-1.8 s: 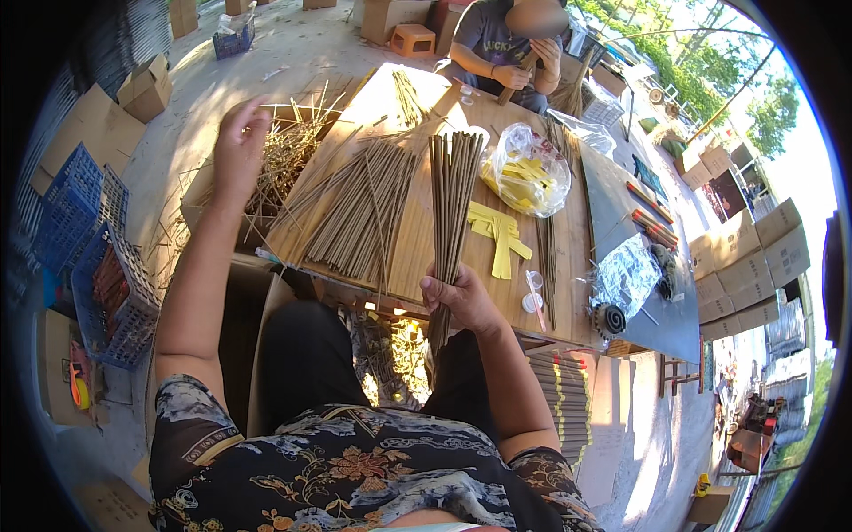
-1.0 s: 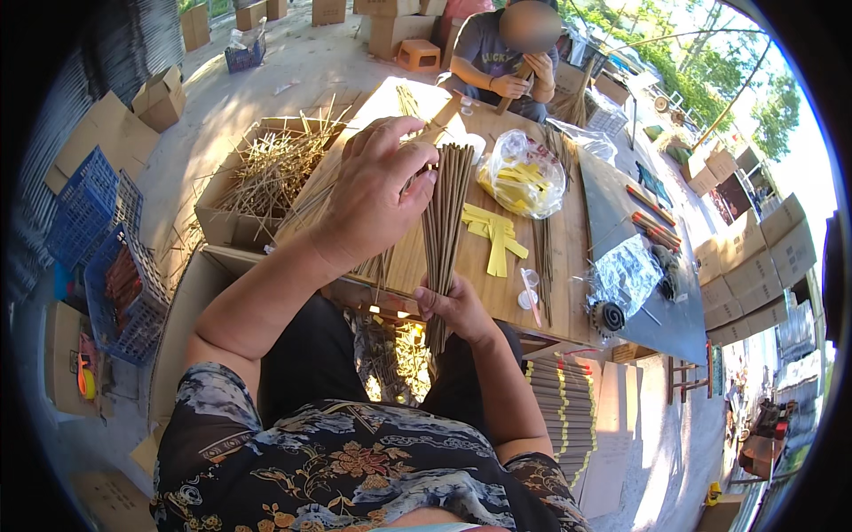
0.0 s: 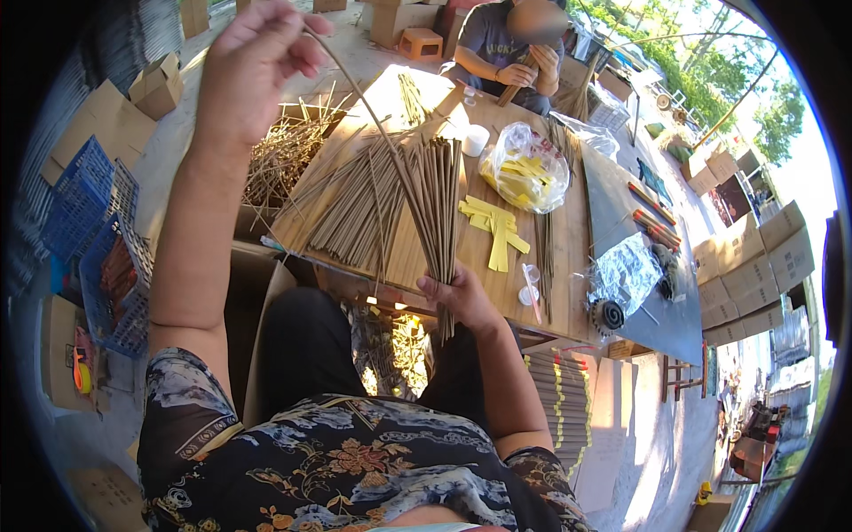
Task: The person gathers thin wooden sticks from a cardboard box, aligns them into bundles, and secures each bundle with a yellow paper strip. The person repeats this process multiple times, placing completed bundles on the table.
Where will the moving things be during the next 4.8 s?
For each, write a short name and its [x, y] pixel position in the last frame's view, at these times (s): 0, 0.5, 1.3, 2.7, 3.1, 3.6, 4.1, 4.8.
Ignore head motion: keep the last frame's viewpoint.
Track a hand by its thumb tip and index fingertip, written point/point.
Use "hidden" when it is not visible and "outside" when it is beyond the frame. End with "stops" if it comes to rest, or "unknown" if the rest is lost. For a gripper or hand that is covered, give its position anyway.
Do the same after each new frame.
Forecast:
bundle of thin brown sticks: [438, 237] [450, 227] [465, 216] [492, 204] [501, 204] [491, 196] [439, 217] [466, 187]
tangled heap of scrap sticks: [282, 153] [282, 153] [269, 146] [277, 159] [271, 166] [301, 158] stops
single thin brown stick: [378, 126] [231, 58] hidden hidden hidden hidden hidden hidden
left hand: [282, 20]/[297, 15] [178, 86]/[181, 79] [298, 159]/[279, 135] [281, 197]/[282, 193] [296, 214]/[298, 223] [280, 156]/[281, 147] [458, 182]/[462, 187] [510, 193]/[501, 188]
right hand: [420, 281]/[427, 282] [422, 263]/[426, 266] [429, 261]/[436, 267] [447, 235]/[456, 243] [444, 234]/[452, 235] [437, 228]/[439, 232] [422, 279]/[422, 284] [434, 230]/[439, 211]

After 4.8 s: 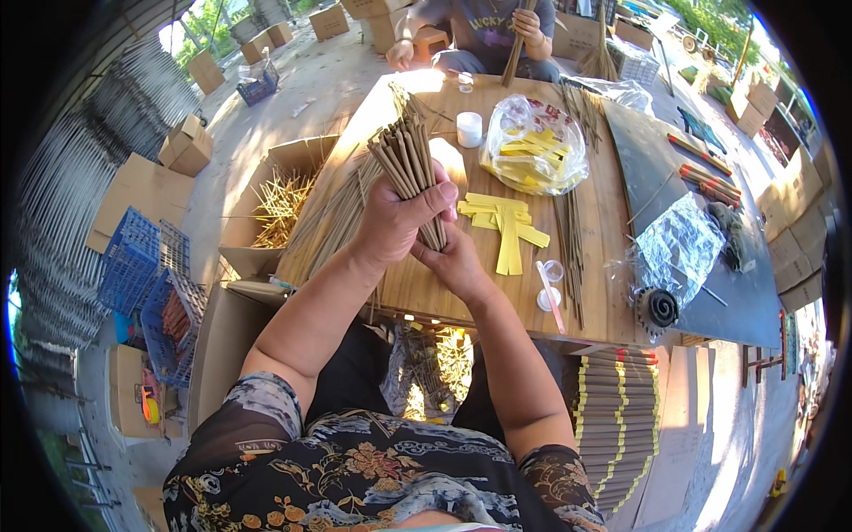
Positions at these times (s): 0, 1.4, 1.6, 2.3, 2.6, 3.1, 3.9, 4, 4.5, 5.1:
bundle of thin brown sticks: [419, 193] [400, 208] [413, 198] [422, 199] [409, 202] [415, 200] [417, 198] [424, 198] [449, 203] [397, 222]
single thin brown stick: hidden [324, 177] [264, 144] hidden hidden hidden hidden hidden hidden hidden
single thin brown stick: hidden hidden hidden hidden hidden [376, 187] [124, 103] [120, 114] hidden hidden
left hand: [450, 190]/[442, 185] [227, 130]/[231, 129] [96, 136]/[104, 144] [233, 156]/[238, 155] [330, 128]/[333, 109] [345, 137]/[345, 119] [61, 160]/[67, 149] [66, 169]/[73, 155] [249, 192]/[243, 173] [398, 169]/[417, 167]
right hand: [409, 247]/[416, 223] [407, 254]/[419, 252] [410, 252]/[420, 249] [408, 248]/[423, 258] [408, 253]/[422, 257] [412, 251]/[427, 256] [410, 249]/[424, 255] [412, 248]/[425, 256] [419, 244]/[433, 257] [394, 282]/[408, 285]

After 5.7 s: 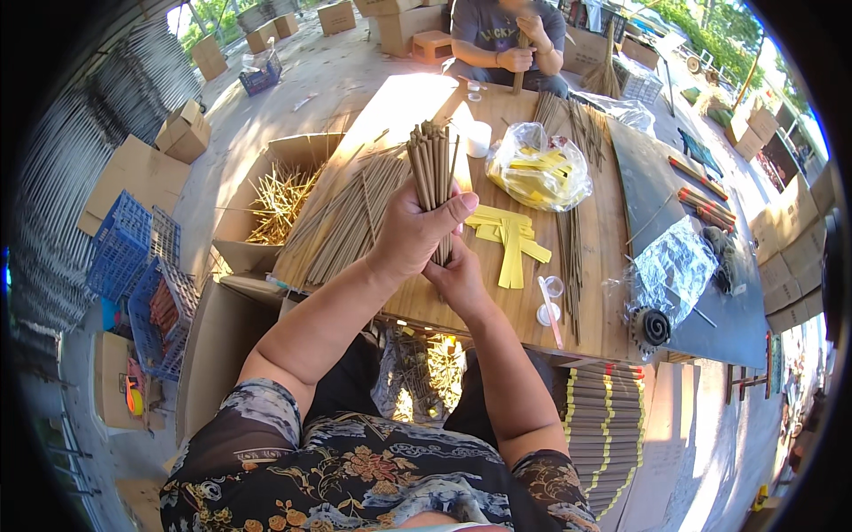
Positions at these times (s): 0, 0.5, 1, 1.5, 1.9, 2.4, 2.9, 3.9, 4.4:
bundle of thin brown sticks: [437, 202] [396, 242] [382, 263] [376, 285] [366, 283] [365, 291] [365, 292] [409, 230] [340, 217]
left hand: [469, 201]/[457, 196] [403, 197]/[402, 204] [379, 208]/[381, 223] [364, 211]/[371, 228] [357, 208]/[362, 225] [348, 205]/[355, 222] [350, 206]/[356, 225] [400, 246]/[398, 240] [338, 210]/[348, 222]
right hand: [416, 257]/[425, 242] [390, 296]/[404, 299] [385, 311]/[397, 320] [378, 323]/[390, 338] [369, 318]/[378, 331] [368, 322]/[381, 339] [365, 326]/[381, 344] [384, 275]/[395, 239] [376, 290]/[385, 266]

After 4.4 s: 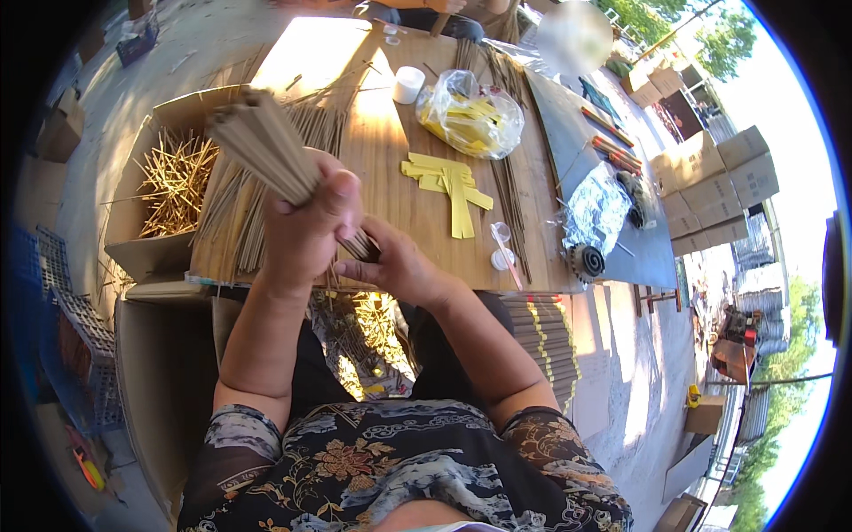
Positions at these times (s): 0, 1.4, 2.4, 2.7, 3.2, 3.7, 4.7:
bundle of thin brown sticks: [304, 184] [294, 190] [349, 173] [331, 204] [336, 248] [354, 240] [359, 234]
left hand: [345, 178]/[344, 192] [264, 131]/[273, 152] [381, 166]/[376, 186] [333, 146]/[332, 167] [302, 133]/[306, 158] [346, 157]/[346, 182] [361, 173]/[355, 184]
right hand: [344, 266]/[346, 236] [522, 208]/[535, 212] [347, 265]/[354, 259] [343, 266]/[359, 274] [348, 297]/[360, 307] [353, 284]/[369, 296] [355, 276]/[372, 285]

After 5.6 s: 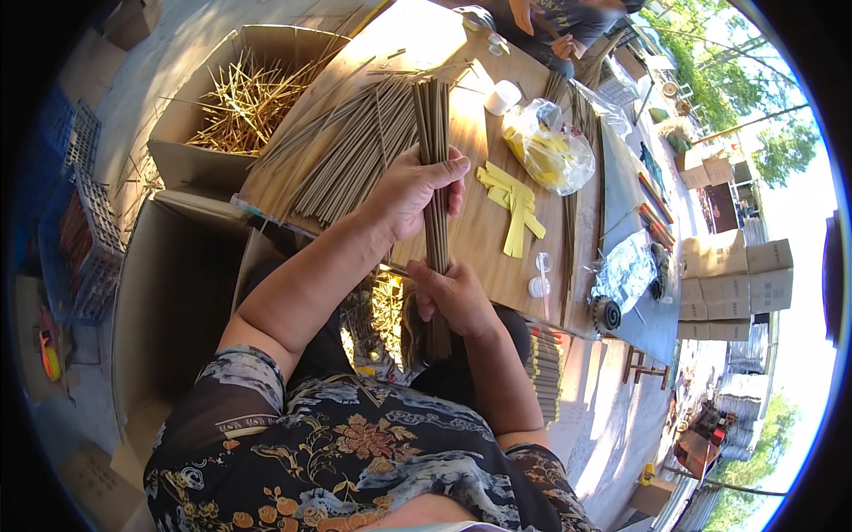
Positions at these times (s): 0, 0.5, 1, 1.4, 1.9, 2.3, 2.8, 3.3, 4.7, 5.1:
single thin brown stick: hidden hidden hidden hidden hidden hidden [435, 219] [362, 127] hidden hidden
left hand: [463, 160]/[461, 160] [416, 109]/[412, 104] [435, 132]/[435, 136] [441, 140]/[441, 145] [435, 140]/[432, 147] [433, 140]/[428, 147] [438, 149]/[434, 155] [261, 56]/[263, 68] [433, 168]/[466, 164] [450, 170]/[467, 162]
right hand: [410, 266]/[417, 277] [425, 268]/[432, 278] [420, 265]/[432, 274] [418, 274]/[426, 284] [421, 276]/[423, 284] [421, 273]/[431, 283] [422, 275]/[431, 284] [429, 283]/[442, 292] [464, 250]/[423, 275] [460, 251]/[415, 268]

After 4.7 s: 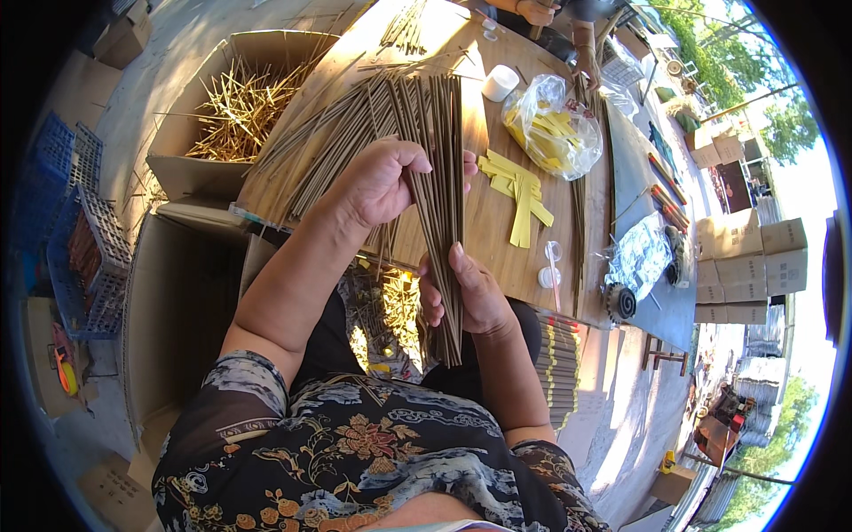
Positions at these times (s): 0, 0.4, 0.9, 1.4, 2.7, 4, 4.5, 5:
bundle of thin brown sticks: [442, 219] [437, 222] [437, 220] [434, 221] [412, 217] [439, 223] [451, 230] [459, 226]
single thin brown stick: hidden hidden hidden hidden hidden [431, 220] [319, 94] hidden
left hand: [423, 161]/[459, 154] [442, 162]/[460, 152] [425, 160]/[454, 147] [423, 156]/[451, 144] [358, 80]/[358, 83] [425, 133]/[407, 155] [189, 73]/[209, 74] [238, 88]/[249, 92]
right hand: [462, 244]/[422, 273] [459, 246]/[414, 266] [447, 256]/[411, 263] [433, 276]/[409, 266] [415, 287]/[412, 278] [431, 287]/[426, 278] [445, 292]/[437, 284] [451, 285]/[438, 278]

